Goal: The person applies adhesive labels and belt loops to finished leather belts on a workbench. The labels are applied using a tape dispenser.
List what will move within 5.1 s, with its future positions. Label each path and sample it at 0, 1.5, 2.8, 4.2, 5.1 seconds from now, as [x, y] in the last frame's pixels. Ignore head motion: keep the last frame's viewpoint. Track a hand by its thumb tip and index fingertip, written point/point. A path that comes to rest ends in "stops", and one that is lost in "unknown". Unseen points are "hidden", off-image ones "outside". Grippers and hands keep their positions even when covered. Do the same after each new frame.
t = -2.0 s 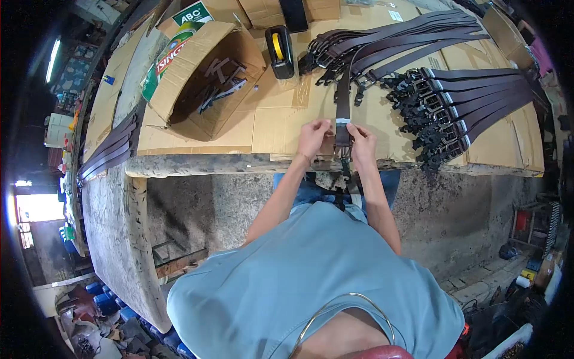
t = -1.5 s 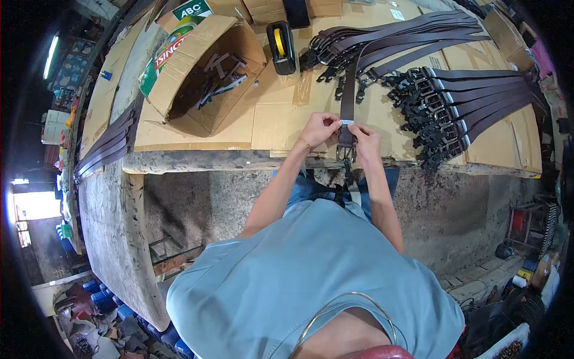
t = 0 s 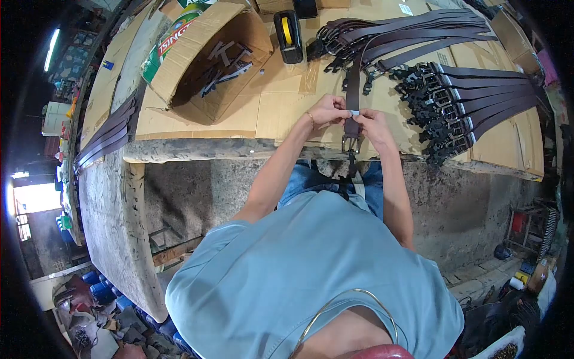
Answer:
brown leather belt with buckle: [354, 75] [353, 73] [352, 58] [353, 70] [371, 82]
white and blue paper label: [353, 113] [355, 114] hidden hidden [362, 125]
small piece of clear tape: hidden hidden hidden [287, 51] [386, 98]
left hand: [349, 116]/[343, 114] [350, 115]/[348, 108] [350, 112]/[347, 94] [351, 110]/[345, 88] [359, 122]/[357, 110]
right hand: [355, 117]/[353, 115] [359, 105]/[362, 100] [291, 44]/[296, 40] [293, 54]/[287, 46] [388, 101]/[389, 97]

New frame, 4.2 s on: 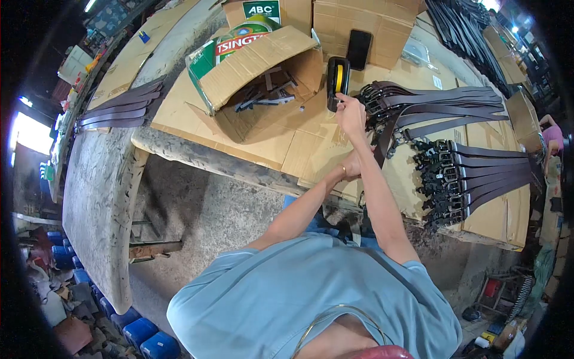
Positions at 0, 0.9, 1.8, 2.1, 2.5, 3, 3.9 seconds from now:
brown leather belt with buckle: [387, 135] [400, 150] [398, 142] [394, 141] [395, 141] stops
white and blue paper label: hidden [381, 186] [402, 177] [402, 176] [404, 175] [406, 176] [402, 181]
small piece of clear tape: [338, 101] [410, 169] [405, 178] [403, 177] [405, 176] [407, 178] hidden
left hand: [376, 171]/[374, 149] [380, 183]/[380, 172] [400, 175]/[397, 163] [398, 174]/[395, 161] [401, 175]/[397, 162] stops
right hand: [343, 105]/[338, 96] [411, 172]/[413, 168] [407, 180]/[407, 175] stops

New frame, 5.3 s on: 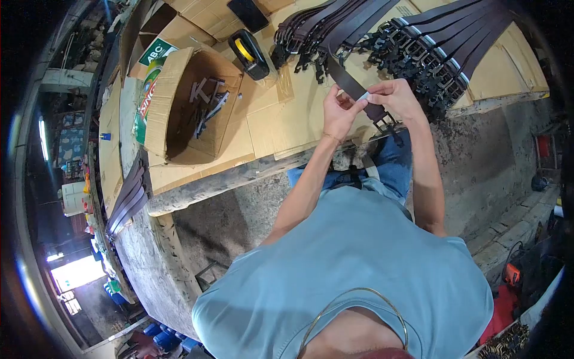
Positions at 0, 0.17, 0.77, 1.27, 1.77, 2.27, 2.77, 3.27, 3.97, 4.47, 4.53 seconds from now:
brown leather belt with buckle: [335, 65] [336, 65] [359, 70] [353, 65] [346, 66] [342, 69] [342, 70] [337, 69] [345, 79] [351, 67] [351, 67]
white and blue paper label: [363, 99] [365, 101] [349, 105] [344, 107] [344, 114] [342, 125] [340, 126] [338, 125] [343, 133] [348, 139] [349, 139]
left hand: [365, 103]/[354, 85] [364, 105]/[354, 87] [344, 110]/[355, 106] [324, 118]/[343, 112] [327, 103]/[352, 111] [326, 115]/[350, 123] [328, 120]/[352, 125] [336, 122]/[345, 128] [336, 135]/[336, 131] [342, 138]/[343, 136] [342, 140]/[343, 138]
right hand: [370, 99]/[369, 91] [370, 101]/[366, 92] [353, 96]/[346, 94] [346, 93]/[350, 87] [344, 100]/[348, 94] [341, 105]/[344, 98] [341, 105]/[342, 99] [341, 121]/[340, 120] [348, 139]/[348, 137] [349, 130]/[351, 136] [349, 129]/[351, 134]

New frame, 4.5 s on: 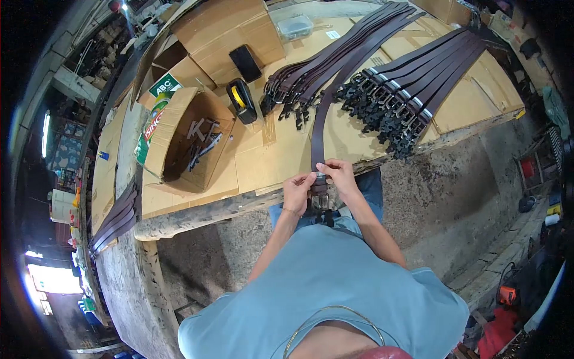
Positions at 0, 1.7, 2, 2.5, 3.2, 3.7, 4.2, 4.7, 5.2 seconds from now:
brown leather belt with buckle: [321, 112] [435, 32] [435, 53] [442, 54] [437, 61] [431, 64] [428, 70] [422, 59] [422, 59]
white and blue paper label: [319, 175] [343, 102] [360, 99] [378, 86] [412, 77] [409, 88] [397, 87] stops
left hand: [313, 175]/[315, 175] [352, 97]/[350, 98] [374, 96]/[367, 95] [389, 83]/[380, 80] [418, 74]/[413, 66] [404, 88]/[408, 76] [396, 93]/[398, 88] [398, 90]/[394, 75] [290, 121]/[286, 114]
right hand: [319, 165]/[321, 170] outside [459, 43]/[464, 48] [448, 57]/[454, 55] [437, 70]/[441, 69] [439, 66]/[443, 62] [438, 70]/[442, 65] [433, 84]/[436, 81] [320, 106]/[320, 103]

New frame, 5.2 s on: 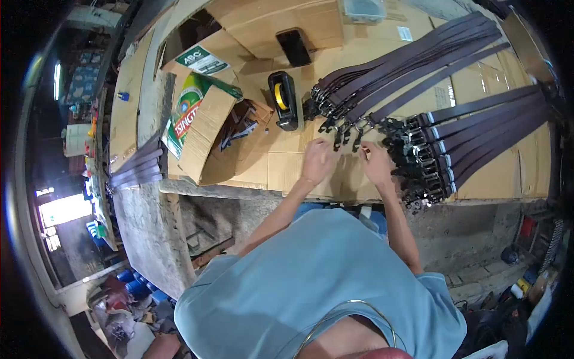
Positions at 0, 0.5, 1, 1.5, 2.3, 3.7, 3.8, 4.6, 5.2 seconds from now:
brown leather belt with buckle: hidden [388, 83] [360, 130] [359, 136] [367, 135] [367, 142] stops
white and blue paper label: hidden hidden hidden [244, 131] [345, 166] [341, 171] [341, 171] [344, 175] [344, 175]
left hand: [329, 154]/[328, 145] [303, 163]/[300, 159] [245, 146]/[244, 142] [241, 136]/[241, 130] [335, 175]/[332, 164] [344, 174]/[344, 175] [344, 174]/[344, 175] [344, 175]/[343, 176] [346, 180]/[346, 179]
right hand: [363, 150]/[364, 144] [339, 108]/[344, 103] [326, 185]/[329, 180] [331, 183]/[332, 178] [354, 174]/[352, 173] [352, 176]/[352, 176] [353, 176]/[352, 176] [352, 188]/[355, 185] [351, 182]/[350, 179]

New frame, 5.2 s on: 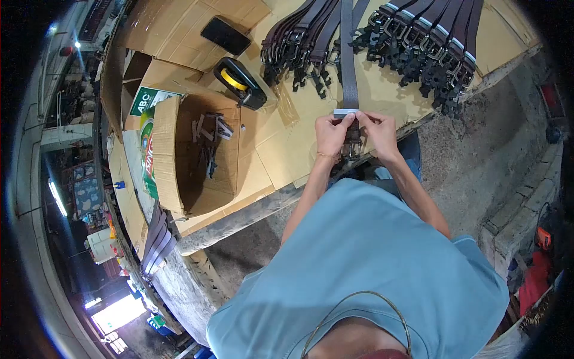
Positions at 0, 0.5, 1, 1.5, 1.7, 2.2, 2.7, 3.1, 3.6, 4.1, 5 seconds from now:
brown leather belt with buckle: [347, 59] [349, 57] [352, 58] [355, 60] [354, 59] [354, 58] [353, 60] [352, 59] [353, 57] [351, 60] [346, 48]
white and blue paper label: [346, 113] [348, 112] [349, 114] [351, 116] [351, 115] [354, 111] [351, 113] [350, 112] [355, 107] [356, 109] [313, 107]
left hand: [353, 116]/[353, 117] [352, 113]/[351, 111] [352, 115]/[351, 111] [353, 117]/[355, 113] [354, 116]/[354, 112] [358, 113]/[354, 109] [357, 115]/[358, 117] [352, 113]/[338, 111] [352, 113]/[346, 110] [352, 111]/[346, 104] [317, 115]/[308, 108]
right hand: [360, 114]/[357, 114] [363, 114]/[366, 112] [366, 112]/[365, 111] [366, 115]/[365, 115] [366, 117]/[368, 116] [369, 113]/[366, 112] [362, 113]/[359, 116] [363, 111]/[360, 112] [362, 107]/[358, 109] [362, 108]/[360, 105] [319, 103]/[319, 108]

